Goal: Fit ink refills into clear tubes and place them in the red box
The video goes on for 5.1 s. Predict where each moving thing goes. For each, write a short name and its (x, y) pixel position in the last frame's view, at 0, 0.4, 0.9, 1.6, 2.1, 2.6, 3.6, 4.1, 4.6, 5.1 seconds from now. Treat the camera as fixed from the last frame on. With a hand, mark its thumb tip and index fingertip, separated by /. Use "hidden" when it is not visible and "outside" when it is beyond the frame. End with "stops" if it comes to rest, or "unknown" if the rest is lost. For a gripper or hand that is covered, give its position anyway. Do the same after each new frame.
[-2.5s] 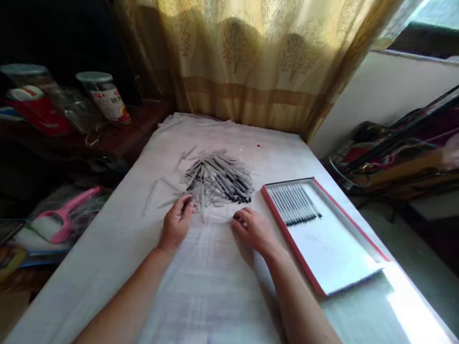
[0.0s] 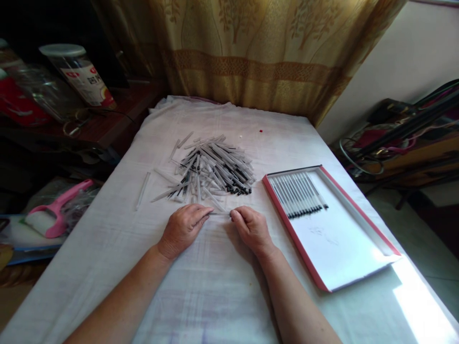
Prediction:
clear pen tube with refill: (214, 212) (214, 212) (214, 212) (217, 212) (216, 209) (213, 208) (178, 212) (196, 211) (206, 217) (208, 216)
small black pen tip: (231, 214) (231, 214) (231, 212) (237, 210) (237, 210) (233, 211) (176, 238) hidden hidden hidden
clear pen cap: hidden hidden hidden hidden hidden hidden (222, 192) (231, 204) (233, 213) (230, 214)
left hand: (207, 216)/(214, 210) (207, 216)/(213, 209) (207, 216)/(214, 210) (202, 213)/(201, 217) (201, 211)/(198, 213) (197, 204)/(192, 202) (181, 192)/(188, 193) (206, 214)/(209, 200) (210, 220)/(217, 212) (213, 222)/(219, 209)
right hand: (232, 211)/(230, 220) (233, 214)/(230, 218) (233, 215)/(229, 211) (237, 211)/(236, 209) (238, 210)/(236, 209) (234, 211)/(232, 215) (224, 196)/(221, 191) (232, 207)/(230, 203) (232, 215)/(232, 211) (233, 211)/(226, 207)

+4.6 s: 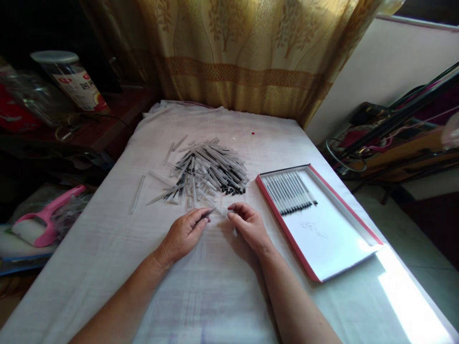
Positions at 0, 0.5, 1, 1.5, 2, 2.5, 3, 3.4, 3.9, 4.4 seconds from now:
clear pen tube with refill: (202, 217) (205, 216) (210, 216) (213, 217) (216, 221) (217, 223) (289, 178) (332, 189) (324, 191) (312, 193)
small black pen tip: hidden hidden hidden hidden hidden hidden (267, 167) (308, 185) (327, 210) (322, 208)
clear pen cap: (229, 212) (225, 213) (225, 215) (224, 217) (225, 221) (225, 223) (309, 187) (358, 195) (324, 174) hidden
left hand: (206, 220)/(213, 211) (210, 221)/(215, 209) (205, 220)/(210, 214) (204, 222)/(209, 214) (209, 225)/(210, 221) (211, 226)/(213, 222) (201, 215)/(204, 204) (201, 215)/(205, 210) stops
right hand: (228, 214)/(228, 210) (228, 210)/(222, 206) (225, 219)/(226, 218) (225, 221)/(224, 217) (226, 223)/(224, 223) (226, 223)/(223, 224) (305, 188)/(305, 187) (337, 192)/(339, 192) (321, 175)/(323, 173) (312, 192)/(311, 191)

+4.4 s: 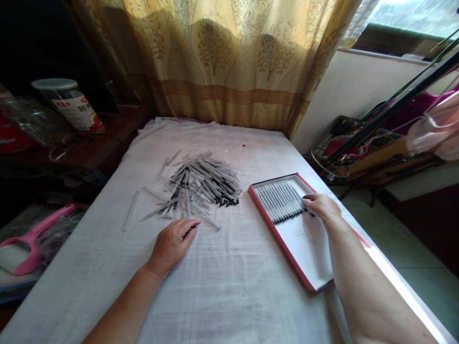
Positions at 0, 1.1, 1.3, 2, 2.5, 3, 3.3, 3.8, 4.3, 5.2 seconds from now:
clear pen tube: hidden hidden (236, 187) (241, 197) (212, 225) (194, 212) (194, 215) (195, 214) (198, 214) (199, 217)
thin ink refill: hidden hidden hidden hidden hidden hidden (220, 194) (228, 192) (228, 200) (202, 216)
left hand: (195, 229)/(200, 224) (195, 229)/(199, 224) (195, 228)/(199, 224) (195, 228)/(199, 222) (202, 232)/(203, 225) (188, 221)/(193, 211) (189, 222)/(194, 214) (188, 221)/(194, 213) (188, 221)/(194, 214) (193, 224)/(198, 217)
right hand: (302, 200)/(302, 199) (242, 188)/(240, 187) (235, 187)/(237, 186) (246, 202)/(243, 198) (227, 217)/(221, 228) (229, 201)/(227, 200) (222, 200)/(224, 202) (235, 195)/(234, 196) (254, 185)/(254, 188) (216, 214)/(210, 210)

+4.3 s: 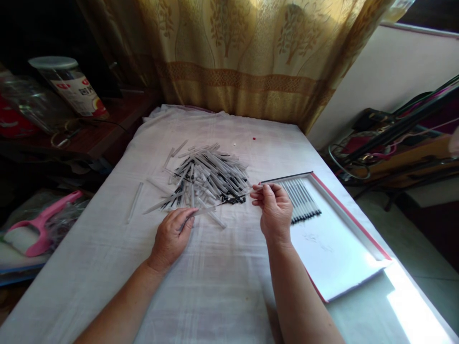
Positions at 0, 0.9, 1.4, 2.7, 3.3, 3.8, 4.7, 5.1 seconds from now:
clear pen tube: (202, 210) (203, 214) (191, 211) (209, 219) (209, 220) (210, 222) (214, 218) (213, 219)
thin ink refill: (235, 198) (206, 213) (191, 211) (209, 219) (209, 220) (210, 222) (214, 218) (213, 219)
small black pen tip: hidden hidden (235, 201) (226, 219) (225, 220) (225, 222) (234, 218) (233, 219)
left hand: (192, 218)/(198, 210) (197, 222)/(202, 214) (188, 215)/(189, 209) (199, 223)/(204, 216) (199, 225)/(206, 218) (199, 225)/(206, 218) (196, 219)/(195, 221) (196, 220)/(195, 220)
right hand: (266, 184)/(265, 187) (222, 213)/(215, 208) (237, 203)/(232, 199) (227, 222)/(225, 217) (228, 223)/(222, 221) (226, 225)/(223, 222) (235, 219)/(232, 221) (234, 221)/(232, 217)

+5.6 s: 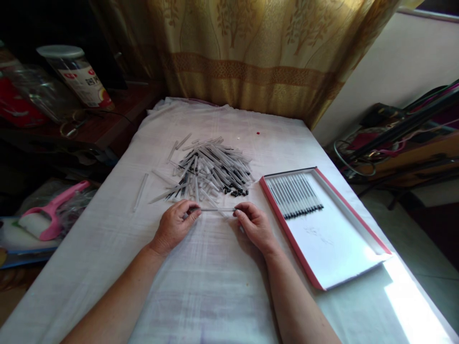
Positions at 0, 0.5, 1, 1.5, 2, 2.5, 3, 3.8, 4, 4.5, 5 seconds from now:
clear pen tube: (217, 210) (217, 211) (219, 213) (227, 212) (224, 209) (219, 212) (219, 214) (219, 214) (218, 213) (254, 191) (321, 188)
thin ink refill: (217, 210) (217, 211) (219, 212) (227, 211) (224, 208) (219, 211) (219, 213) (219, 214) (218, 212) (253, 190) (320, 188)
small black pen tip: (235, 211) (237, 210) (239, 210) (248, 215) (246, 213) hidden hidden hidden hidden hidden hidden
clear pen cap: hidden hidden hidden (171, 192) (193, 205) (200, 207) (204, 210) (208, 210) (205, 208) (239, 182) (310, 181)
left hand: (199, 211)/(199, 210) (199, 211)/(197, 217) (203, 216)/(200, 216) (176, 203)/(178, 198) (191, 200)/(190, 198) (198, 203)/(193, 204) (204, 206)/(203, 206) (207, 208)/(205, 207) (206, 207)/(203, 205) (199, 203)/(200, 197) (202, 207)/(203, 202)
right hand: (235, 212)/(234, 211) (239, 209)/(238, 209) (234, 213)/(234, 208) (236, 213)/(236, 210) (241, 213)/(236, 209) (236, 216)/(231, 212) (234, 217)/(229, 212) (227, 219)/(221, 217) (226, 219)/(219, 217) (266, 200)/(260, 195) (325, 194)/(322, 190)

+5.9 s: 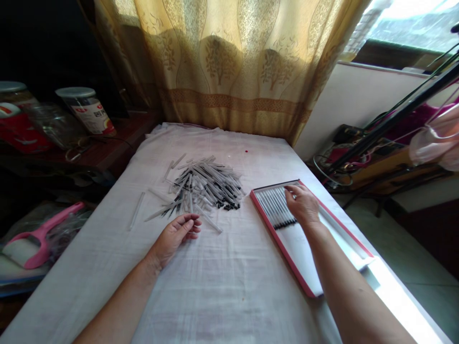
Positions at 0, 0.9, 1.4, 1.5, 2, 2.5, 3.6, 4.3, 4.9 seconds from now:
clear pen tube: hidden (240, 194) (207, 212) (201, 213) (193, 215) (196, 214) (199, 218) (199, 215) (208, 222)
thin ink refill: hidden hidden hidden hidden (223, 183) (242, 194) (201, 215) (199, 215) (208, 222)
small black pen tip: hidden hidden hidden hidden hidden hidden hidden (238, 207) (231, 214)
left hand: (197, 222)/(198, 218) (195, 221)/(197, 217) (191, 223)/(193, 218) (189, 222)/(191, 216) (189, 221)/(190, 215) (188, 221)/(190, 215) (195, 225)/(197, 220) (193, 223)/(195, 218) (197, 228)/(202, 223)
right hand: (286, 192)/(283, 188) (251, 194)/(249, 195) (223, 196)/(220, 198) (223, 191)/(222, 191) (232, 185)/(231, 186) (261, 183)/(260, 185) (211, 216)/(207, 201) (242, 209)/(236, 203) (231, 217)/(228, 215)

